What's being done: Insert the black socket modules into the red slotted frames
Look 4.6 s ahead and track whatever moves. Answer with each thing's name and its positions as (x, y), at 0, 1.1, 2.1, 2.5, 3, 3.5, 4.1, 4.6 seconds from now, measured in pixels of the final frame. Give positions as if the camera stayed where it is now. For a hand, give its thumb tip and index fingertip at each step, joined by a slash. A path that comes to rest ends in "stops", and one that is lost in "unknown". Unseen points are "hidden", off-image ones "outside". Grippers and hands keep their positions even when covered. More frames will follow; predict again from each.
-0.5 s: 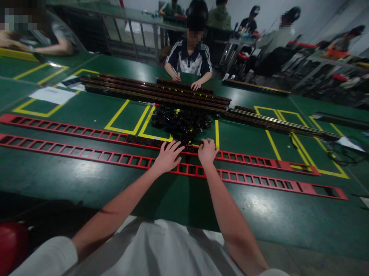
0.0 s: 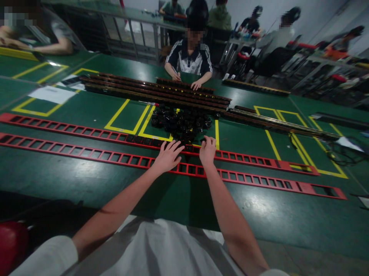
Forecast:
black socket module: (204, 140) (204, 144) (197, 146) (196, 146) (196, 146) stops
right hand: (205, 142)/(204, 136) (202, 144)/(202, 140) (192, 144)/(193, 145) (194, 144)/(194, 145) (194, 143)/(195, 146) (192, 145)/(194, 147) (197, 144)/(195, 147) (200, 144)/(196, 143)

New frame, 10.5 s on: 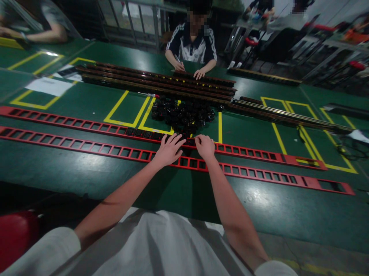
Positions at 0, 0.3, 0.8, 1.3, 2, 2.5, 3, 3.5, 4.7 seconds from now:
black socket module: (198, 140) (198, 140) (198, 141) (198, 141) (198, 140) (198, 141) (198, 140) (198, 140) (182, 138)
right hand: (197, 138)/(195, 140) (197, 138)/(195, 140) (197, 138)/(195, 140) (198, 138)/(195, 140) (197, 138)/(195, 140) (197, 138)/(195, 140) (198, 138)/(195, 140) (198, 138)/(195, 140) (183, 138)/(182, 134)

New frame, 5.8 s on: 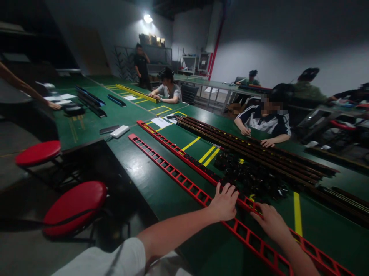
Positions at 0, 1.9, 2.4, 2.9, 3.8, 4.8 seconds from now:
black socket module: hidden hidden hidden hidden (268, 210) (237, 200)
left hand: (236, 207)/(239, 191) (239, 210)/(235, 206) (239, 210)/(236, 205) (239, 210)/(237, 204) (227, 198)/(236, 194) (225, 196)/(232, 192)

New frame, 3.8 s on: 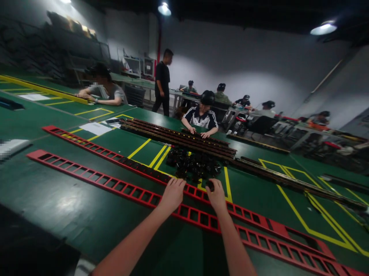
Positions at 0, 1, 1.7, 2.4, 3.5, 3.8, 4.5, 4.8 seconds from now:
black socket module: (210, 186) (188, 187) (186, 187) (187, 187) (185, 189) (187, 187) stops
right hand: (208, 186)/(209, 180) (191, 191)/(188, 182) (190, 191)/(187, 187) stops

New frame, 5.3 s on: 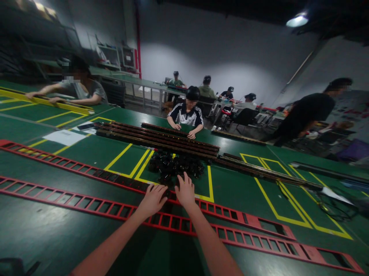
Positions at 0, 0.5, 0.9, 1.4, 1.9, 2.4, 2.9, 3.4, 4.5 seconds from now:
black socket module: hidden (178, 187) (178, 192) (174, 190) (173, 194) stops
left hand: (165, 197)/(169, 188) (166, 197)/(169, 189) (164, 197)/(170, 190) (166, 199)/(172, 198) (166, 199)/(174, 190) stops
right hand: (178, 187)/(177, 178) (177, 188)/(178, 182) (176, 194)/(175, 190) (176, 194)/(176, 192) (174, 197)/(175, 194) (177, 196)/(173, 194) (175, 199)/(171, 194) stops

